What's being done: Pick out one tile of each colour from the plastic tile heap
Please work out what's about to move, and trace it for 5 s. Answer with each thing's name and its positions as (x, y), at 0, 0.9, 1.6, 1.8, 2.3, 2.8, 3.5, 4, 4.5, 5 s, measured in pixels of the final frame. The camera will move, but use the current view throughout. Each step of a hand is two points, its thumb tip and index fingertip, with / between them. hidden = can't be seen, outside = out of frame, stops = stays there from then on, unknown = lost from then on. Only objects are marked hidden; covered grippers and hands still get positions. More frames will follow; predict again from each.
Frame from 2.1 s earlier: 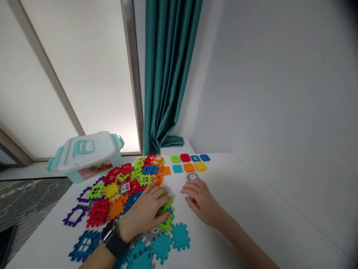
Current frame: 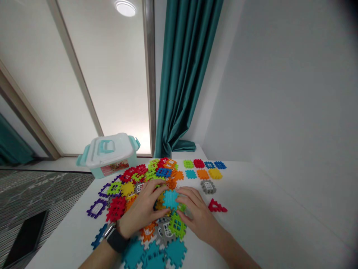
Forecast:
left hand: (166, 208)/(170, 190) (169, 212)/(174, 191) (165, 207)/(168, 191) (164, 207)/(169, 191) (166, 207)/(168, 191) (170, 207)/(168, 191) (168, 212)/(173, 196) (168, 208)/(169, 192) (168, 208)/(169, 192) (169, 205)/(170, 200)
right hand: (180, 209)/(175, 204) (183, 200)/(179, 195) (181, 207)/(176, 199) (182, 206)/(176, 202) (182, 206)/(178, 199) (183, 202)/(183, 199) (185, 203)/(179, 197) (182, 206)/(176, 202) (182, 206)/(176, 204) (187, 201)/(183, 202)

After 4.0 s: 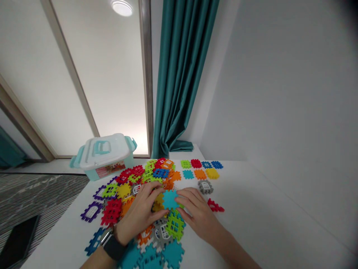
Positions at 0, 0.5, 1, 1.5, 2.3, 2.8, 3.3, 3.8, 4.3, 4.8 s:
solid teal square tile: (170, 200) (170, 199) (173, 201) (174, 201) (169, 202) (171, 202) (171, 199) (180, 181) (188, 173) (188, 173)
left hand: (165, 210)/(166, 193) (165, 210)/(166, 193) (166, 206)/(167, 201) (166, 200)/(165, 208) (164, 213)/(163, 198) (165, 212)/(166, 193) (165, 209)/(169, 190) (176, 190)/(178, 175) (185, 180)/(185, 170) (186, 179)/(186, 170)
right hand: (179, 207)/(173, 203) (179, 207)/(173, 205) (184, 201)/(180, 203) (182, 196)/(183, 205) (180, 209)/(175, 209) (179, 211)/(175, 206) (184, 208)/(177, 200) (204, 185)/(198, 182) (214, 185)/(208, 182) (217, 185)/(211, 181)

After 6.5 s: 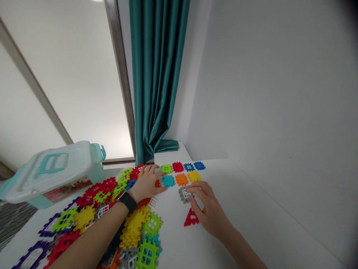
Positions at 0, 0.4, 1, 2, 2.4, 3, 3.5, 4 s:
solid orange square tile: (157, 184) (157, 184) (157, 184) (150, 193) (148, 196) (135, 219) (136, 223) (141, 217)
left hand: (165, 189)/(164, 178) (158, 194)/(159, 186) (129, 212)/(137, 203) (126, 216)/(134, 205) (126, 215)/(134, 205) (129, 216)/(134, 214) (131, 218)/(131, 223) (136, 229)/(137, 207)
right hand: (193, 197)/(186, 195) (186, 201)/(180, 199) (167, 211)/(160, 210) (159, 197)/(158, 199) (157, 199)/(155, 202) (151, 219)/(146, 223) (149, 227)/(141, 207) (151, 223)/(146, 204)

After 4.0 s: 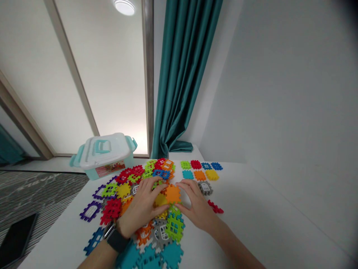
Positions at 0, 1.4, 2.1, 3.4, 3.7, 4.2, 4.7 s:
left hand: (165, 205)/(168, 187) (162, 202)/(165, 188) (166, 204)/(168, 194) (167, 207)/(165, 194) (166, 209)/(168, 194) (161, 195)/(166, 190) (162, 191)/(164, 194)
right hand: (178, 203)/(175, 186) (179, 203)/(175, 189) (182, 199)/(176, 197) (181, 202)/(173, 198) (181, 199)/(175, 192) (178, 197)/(179, 200) (177, 198)/(177, 198)

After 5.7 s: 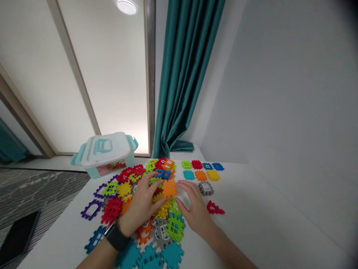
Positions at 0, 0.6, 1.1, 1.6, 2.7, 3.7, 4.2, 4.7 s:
solid orange square tile: (169, 188) (177, 193) (197, 183) (202, 173) (201, 175) stops
left hand: (164, 197)/(165, 182) (173, 203)/(174, 188) (191, 192)/(193, 179) (196, 180)/(198, 169) (192, 184)/(195, 176) (192, 184)/(196, 176) (183, 183)/(185, 176) (162, 190)/(166, 186)
right hand: (178, 198)/(175, 187) (183, 202)/(176, 194) (204, 190)/(199, 184) (210, 177)/(206, 175) (207, 178)/(207, 177) (208, 178)/(205, 176) (200, 184)/(196, 183) (183, 193)/(180, 194)

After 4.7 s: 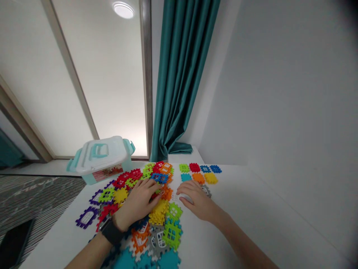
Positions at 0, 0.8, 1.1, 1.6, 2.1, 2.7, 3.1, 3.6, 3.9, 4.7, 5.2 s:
solid yellow square tile: (162, 207) (158, 207) (158, 206) (158, 207) (159, 203) (158, 198) (163, 201) (166, 211) (161, 203) stops
left hand: (159, 196)/(163, 191) (152, 211)/(158, 197) (151, 212)/(158, 199) (157, 219)/(157, 201) (158, 213)/(155, 197) (155, 207)/(153, 194) (160, 212)/(155, 201) (161, 221)/(164, 201) (158, 214)/(158, 195) stops
right hand: (180, 198)/(177, 198) (163, 214)/(165, 203) (162, 214)/(163, 205) (168, 216)/(161, 200) (170, 210)/(166, 199) (171, 205)/(168, 199) (173, 199)/(172, 204) (174, 203)/(173, 208) (173, 208)/(167, 197) (171, 209)/(167, 196) (170, 207)/(166, 199)

